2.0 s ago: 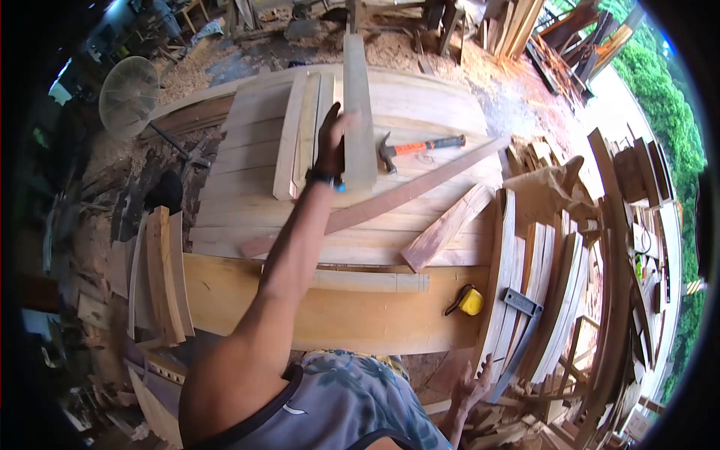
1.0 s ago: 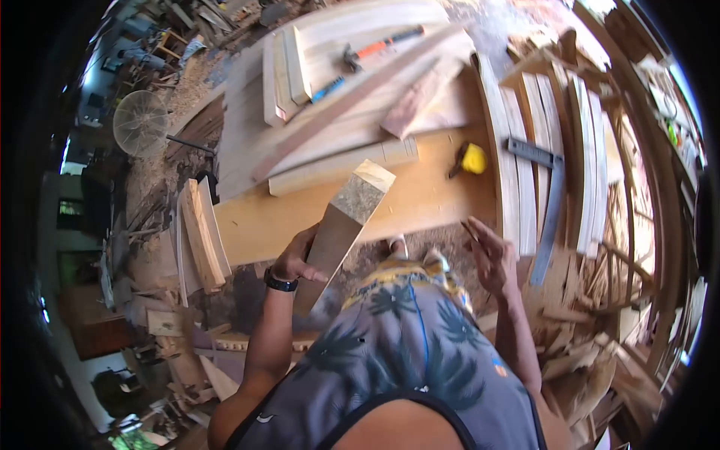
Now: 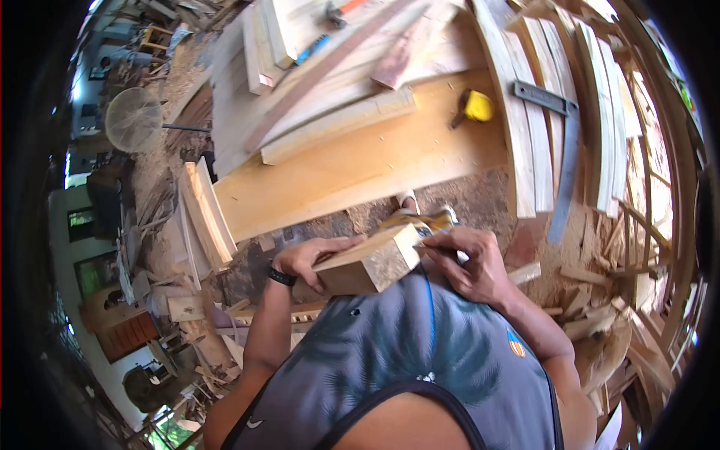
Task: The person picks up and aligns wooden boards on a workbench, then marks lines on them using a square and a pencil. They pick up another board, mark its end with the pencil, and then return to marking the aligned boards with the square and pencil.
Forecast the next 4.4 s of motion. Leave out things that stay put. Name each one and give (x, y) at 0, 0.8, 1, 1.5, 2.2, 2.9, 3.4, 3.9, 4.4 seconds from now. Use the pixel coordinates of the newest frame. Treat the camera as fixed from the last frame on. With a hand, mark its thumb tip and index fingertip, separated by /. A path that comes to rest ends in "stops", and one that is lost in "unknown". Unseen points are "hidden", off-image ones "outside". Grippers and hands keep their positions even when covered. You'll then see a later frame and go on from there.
pair of thick pale wooden boards: (362, 263) (358, 262) (356, 263) (361, 263) (368, 263) (371, 262) (368, 262) (250, 221) (311, 220)
short dark pencil: (432, 247) (410, 236) (413, 244) (414, 251) (397, 250) (398, 268) (394, 277) (460, 204) (381, 235)
left hand: (320, 291)/(360, 238) (320, 297)/(358, 240) (320, 299)/(357, 242) (322, 298)/(357, 241) (328, 300)/(361, 240) (329, 297)/(362, 239) (327, 300)/(358, 244) (192, 214)/(207, 190) (235, 208)/(251, 189)
right hand: (431, 253)/(429, 242) (417, 242)/(413, 229) (419, 245)/(415, 231) (422, 256)/(420, 247) (409, 259)/(402, 248) (415, 275)/(405, 263) (412, 285)/(400, 274) (460, 210)/(457, 196) (395, 238)/(387, 230)

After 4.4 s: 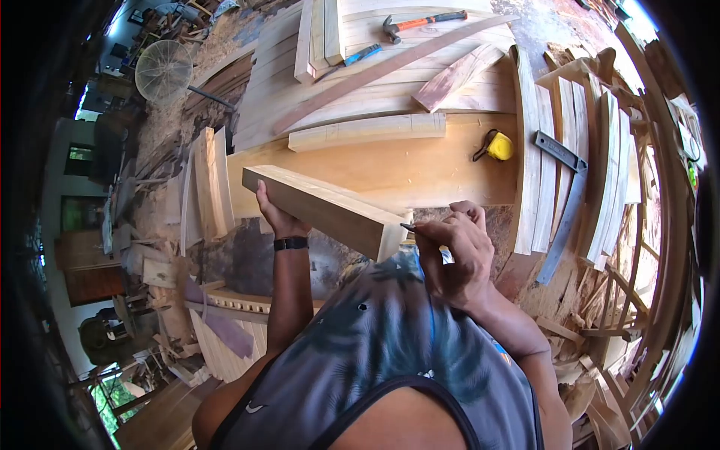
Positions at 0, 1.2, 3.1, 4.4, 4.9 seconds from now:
pair of thick pale wooden boards: (326, 210) (330, 214) (287, 107) outside outside
short dark pencil: (413, 228) (392, 246) (478, 195) hidden (484, 175)
left hand: (257, 179)/(276, 166) (265, 184)/(283, 169) (231, 93)/(253, 80) outside outside
right hand: (422, 235)/(422, 223) (404, 256)/(401, 241) (482, 198)/(484, 193) (487, 192)/(494, 191) (478, 168)/(485, 176)

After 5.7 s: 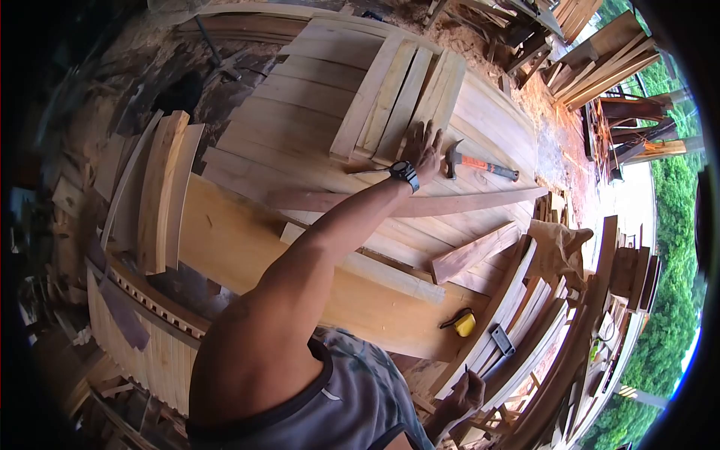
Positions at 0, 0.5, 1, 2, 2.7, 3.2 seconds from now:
pair of thick pale wooden boards: (435, 107) (475, 98) stops
pair of pale wooden boards: (395, 101) (402, 93) (399, 94) (415, 108) (435, 105) (440, 106)
short dark pencil: (467, 375) (466, 370) (461, 351) (447, 272) (462, 147) (480, 160)
left hand: (441, 151)/(440, 127) (406, 146)/(389, 115) (396, 153)/(389, 127) (432, 103)/(435, 109) (463, 101)/(466, 111) (467, 101)/(467, 114)
right hand: (466, 374)/(465, 371) (467, 369)/(466, 366) (462, 351)/(461, 348) (449, 276)/(454, 272) (469, 153)/(470, 149) (477, 168)/(480, 166)

